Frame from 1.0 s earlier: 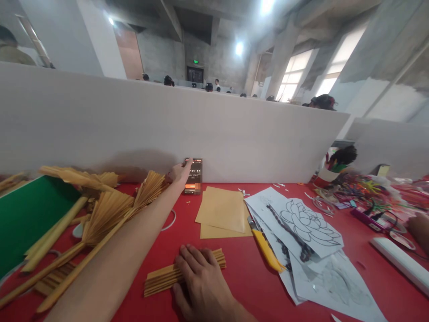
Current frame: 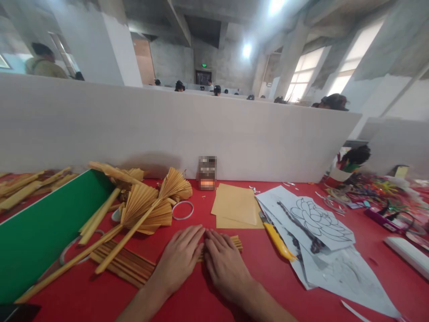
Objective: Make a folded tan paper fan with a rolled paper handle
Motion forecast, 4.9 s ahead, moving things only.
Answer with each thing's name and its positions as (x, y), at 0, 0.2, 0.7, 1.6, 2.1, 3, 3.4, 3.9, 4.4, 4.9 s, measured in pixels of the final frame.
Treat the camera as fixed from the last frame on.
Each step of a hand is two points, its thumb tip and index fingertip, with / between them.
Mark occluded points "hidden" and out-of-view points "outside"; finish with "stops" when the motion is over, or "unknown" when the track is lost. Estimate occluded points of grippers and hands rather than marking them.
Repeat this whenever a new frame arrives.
pleated tan paper strip: (204, 250) (206, 249) (207, 249) (215, 249) (219, 238) (228, 238) (231, 244) (209, 235) (199, 237) (203, 243)
left hand: (202, 245)/(208, 232) (205, 256)/(208, 241) (206, 255)/(209, 238) (205, 250)/(208, 250) (197, 239)/(199, 242) (208, 250)/(207, 260) (215, 264)/(210, 283) (178, 235)/(178, 241) (172, 222)/(175, 216) (175, 220)/(182, 222)
right hand: (208, 254)/(202, 242) (212, 252)/(207, 243) (220, 249)/(215, 249) (219, 245)/(216, 251) (239, 234)/(237, 239) (256, 217)/(255, 226) (257, 216)/(254, 222) (233, 234)/(230, 235) (221, 245)/(227, 258) (220, 249)/(230, 266)

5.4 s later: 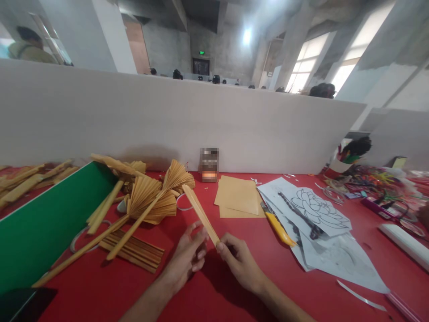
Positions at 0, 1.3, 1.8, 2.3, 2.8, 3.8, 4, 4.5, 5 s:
pleated tan paper strip: (203, 218) (196, 229) (196, 232) (210, 253) (208, 251) (200, 223) (207, 218) (217, 228) (218, 230)
left hand: (208, 228)/(207, 224) (189, 213)/(188, 211) (183, 209)/(182, 205) (203, 223)/(204, 222) (180, 208)/(188, 210) (181, 209)/(185, 208) (185, 212)/(187, 214) (194, 229)/(192, 237) (190, 243)/(213, 232)
right hand: (219, 244)/(222, 257) (214, 247)/(222, 264) (215, 248)/(223, 266) (208, 250)/(209, 261) (209, 250)/(211, 264) (224, 229)/(223, 235) (235, 218)/(233, 222) (242, 221)/(242, 225) (240, 228)/(229, 225)

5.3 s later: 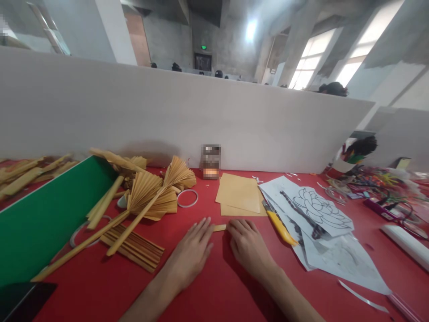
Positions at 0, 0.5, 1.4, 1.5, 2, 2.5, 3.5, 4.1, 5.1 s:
pleated tan paper strip: (219, 228) (216, 228) (218, 226) (219, 227) (235, 222) (235, 224) (230, 231) (233, 223) (235, 228)
pleated tan paper strip: (133, 246) (133, 246) (133, 246) (133, 246) (133, 246) (133, 246) (217, 232) (217, 234) (226, 246)
left hand: (207, 244)/(216, 227) (212, 246)/(220, 226) (207, 235)/(212, 221) (205, 233)/(211, 224) (219, 235)/(219, 231) (170, 254)/(196, 234) (212, 217)/(210, 206) (216, 243)/(220, 223) (221, 248)/(225, 247)
right hand: (235, 235)/(226, 230) (227, 245)/(220, 224) (232, 239)/(228, 217) (238, 234)/(235, 213) (228, 232)/(224, 232) (234, 227)/(228, 230) (233, 232)/(232, 216) (239, 235)/(233, 215) (241, 236)/(232, 225)

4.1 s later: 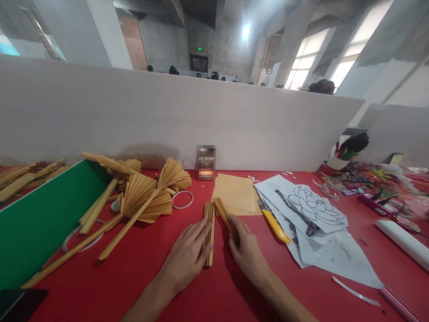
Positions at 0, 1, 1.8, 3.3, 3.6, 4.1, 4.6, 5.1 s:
pleated tan paper strip: (227, 223) (229, 228) (218, 238) (217, 238) (221, 238) (224, 234) (223, 238) (222, 246)
pleated tan paper strip: (208, 234) (217, 246) (212, 241) (215, 241) (219, 240) (221, 235) (218, 237) (212, 234)
left hand: (210, 244)/(214, 224) (214, 248)/(219, 247) (209, 241)/(212, 222) (206, 243)/(211, 231) (216, 245)/(213, 259) (219, 244)/(222, 253) (219, 242)/(220, 249) (217, 238)/(220, 243)
right hand: (233, 235)/(227, 216) (236, 236)/(226, 225) (232, 248)/(220, 235) (240, 228)/(237, 234) (240, 228)/(237, 230) (239, 222)/(239, 224) (238, 225)/(232, 224) (236, 227)/(235, 227)

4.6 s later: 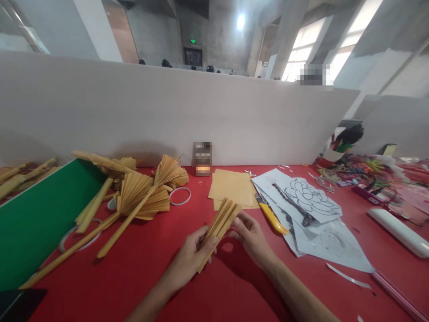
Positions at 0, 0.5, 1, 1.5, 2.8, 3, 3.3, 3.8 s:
pleated tan paper strip: (221, 232) (220, 240) (218, 246) (217, 244) (218, 234) (218, 239) (221, 231) (200, 254)
pleated tan paper strip: (214, 231) (209, 229) (212, 242) (202, 228) (214, 234) (215, 238) (208, 223) (199, 214)
left hand: (217, 236)/(218, 243) (215, 232)/(218, 237) (220, 238)/(225, 248) (209, 225)/(214, 230) (221, 242)/(222, 252) (222, 245)/(220, 258) (207, 231)/(209, 239) (189, 222)/(194, 219)
right hand: (235, 219)/(229, 218) (233, 221)/(232, 221) (229, 223)/(227, 225) (229, 222)/(228, 213) (224, 224)/(225, 220) (225, 224)/(224, 225) (233, 219)/(237, 222) (225, 238)/(225, 242)

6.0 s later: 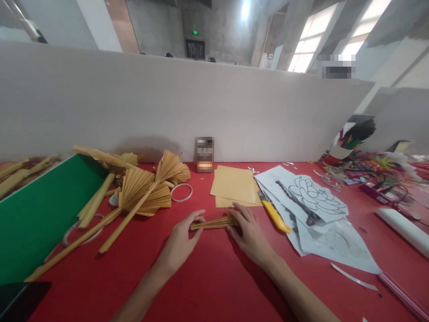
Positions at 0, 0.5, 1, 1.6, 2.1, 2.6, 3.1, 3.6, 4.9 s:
pleated tan paper strip: (214, 225) (216, 226) (216, 226) (209, 231) (205, 233) (206, 232) (207, 230) (208, 229) (203, 228)
pleated tan paper strip: (213, 222) (214, 224) (214, 224) (207, 230) (204, 231) (205, 230) (206, 229) (208, 227) (205, 223)
left hand: (201, 227)/(205, 213) (199, 227)/(204, 213) (200, 226)/(204, 216) (207, 231)/(211, 229) (202, 231)/(212, 228) (206, 229)/(211, 230) (206, 232)/(211, 227) (205, 231)/(212, 219) (200, 226)/(210, 214)
right hand: (231, 225)/(226, 214) (233, 221)/(229, 223) (233, 222)/(228, 223) (228, 228)/(228, 232) (228, 228)/(223, 228) (224, 230)/(220, 231) (227, 227)/(221, 228) (228, 221)/(226, 229) (227, 227)/(226, 228)

